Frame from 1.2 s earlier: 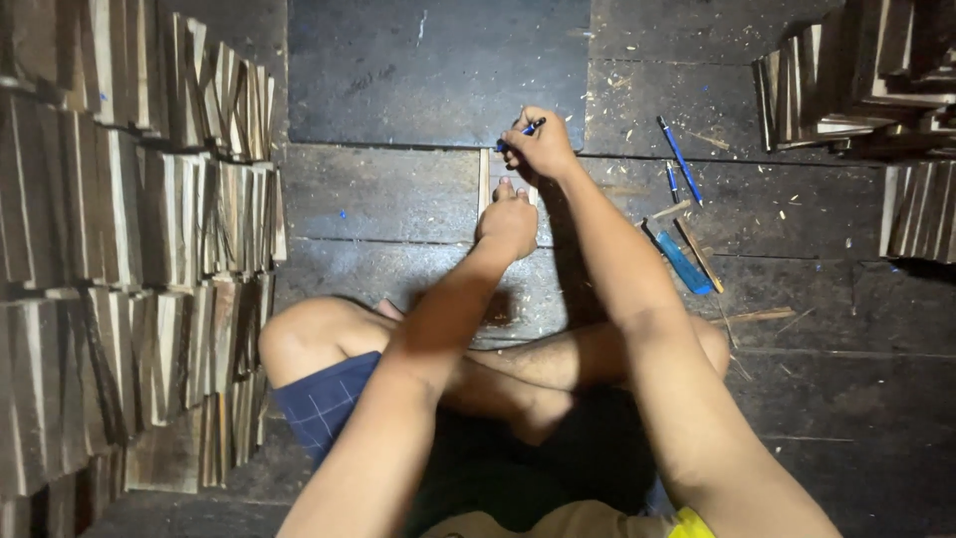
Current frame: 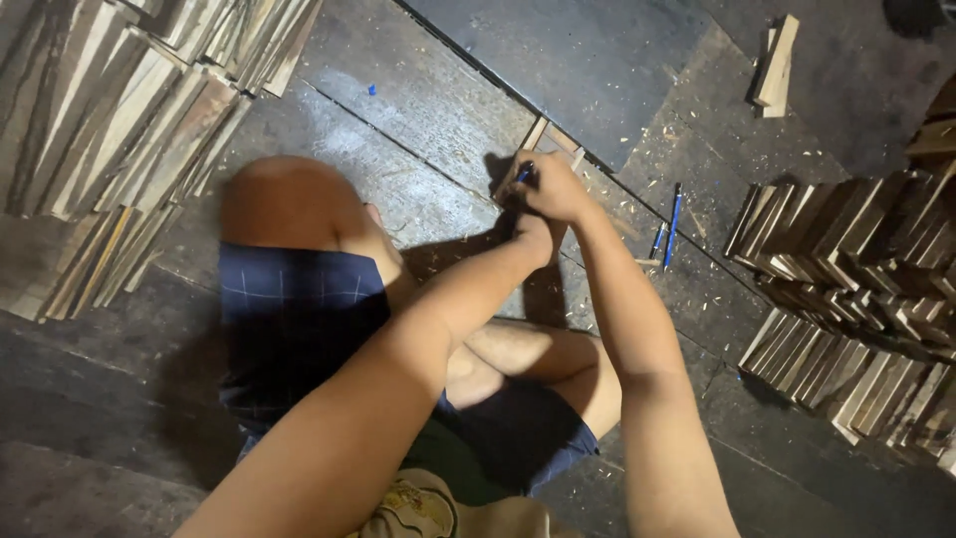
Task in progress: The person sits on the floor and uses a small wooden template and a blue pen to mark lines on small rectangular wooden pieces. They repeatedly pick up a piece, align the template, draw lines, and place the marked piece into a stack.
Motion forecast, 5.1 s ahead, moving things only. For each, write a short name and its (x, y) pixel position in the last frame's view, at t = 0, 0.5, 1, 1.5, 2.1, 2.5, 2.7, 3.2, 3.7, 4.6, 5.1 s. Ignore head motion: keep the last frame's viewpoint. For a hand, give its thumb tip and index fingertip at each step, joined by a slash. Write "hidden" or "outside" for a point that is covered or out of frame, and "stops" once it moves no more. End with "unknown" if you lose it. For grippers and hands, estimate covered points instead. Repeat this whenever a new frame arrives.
blue pen: (524, 175) (543, 163) (561, 132) (567, 140) (564, 168) (578, 144) (556, 184) (601, 141) (562, 262) (550, 253) (578, 262)
rectangular wooden piece: (547, 158) (530, 177) (536, 183) (536, 184) (534, 181) (540, 188) (540, 184) (546, 184) stops
thin translucent template: (551, 154) (545, 171) (540, 185) (540, 184) (540, 186) (545, 188) (547, 188) (550, 186) (544, 195) (548, 193) (544, 183)
left hand: (550, 219)/(545, 201) (551, 240)/(551, 223) (549, 245)/(570, 219) (543, 262)/(550, 214) (551, 248)/(559, 220) (551, 238)/(554, 214) (555, 237)/(568, 220) (574, 231)/(558, 217) (559, 197)/(571, 186) (520, 196)/(565, 162) (544, 204)/(545, 156)
right hand: (507, 188)/(508, 180) (528, 173)/(526, 168) (552, 143)/(553, 137) (561, 149)/(564, 142) (551, 168)/(555, 163) (565, 150)/(569, 146) (543, 188)/(549, 181) (581, 134)/(590, 136) (552, 250)/(556, 256) (543, 240)/(546, 248) (591, 247)/(593, 247)

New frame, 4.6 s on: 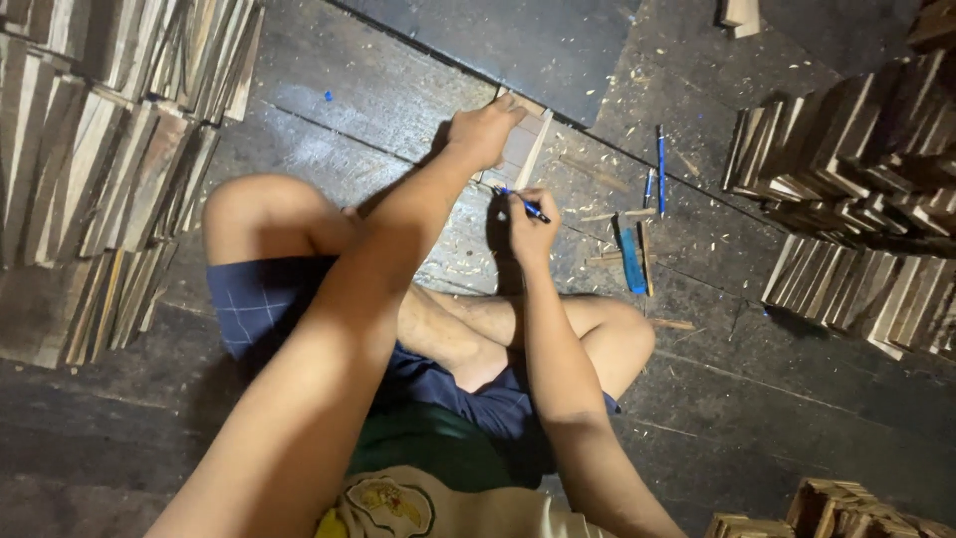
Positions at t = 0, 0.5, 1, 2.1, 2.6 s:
blue pen: (526, 206) (559, 211) (529, 193) (501, 301) (344, 385)
rectangular wooden piece: (512, 143) (512, 142) (509, 139) (453, 236) (109, 372)
thin translucent template: (512, 148) (506, 138) (450, 118) hidden hidden
left hand: (486, 156)/(523, 114) (511, 159)/(502, 111) (506, 165)/(495, 120) (457, 305)/(393, 197) (219, 399)/(95, 325)
right hand: (516, 195)/(520, 202) (568, 194)/(571, 194) (504, 184)/(516, 176) (457, 308)/(481, 277) (309, 414)/(293, 377)

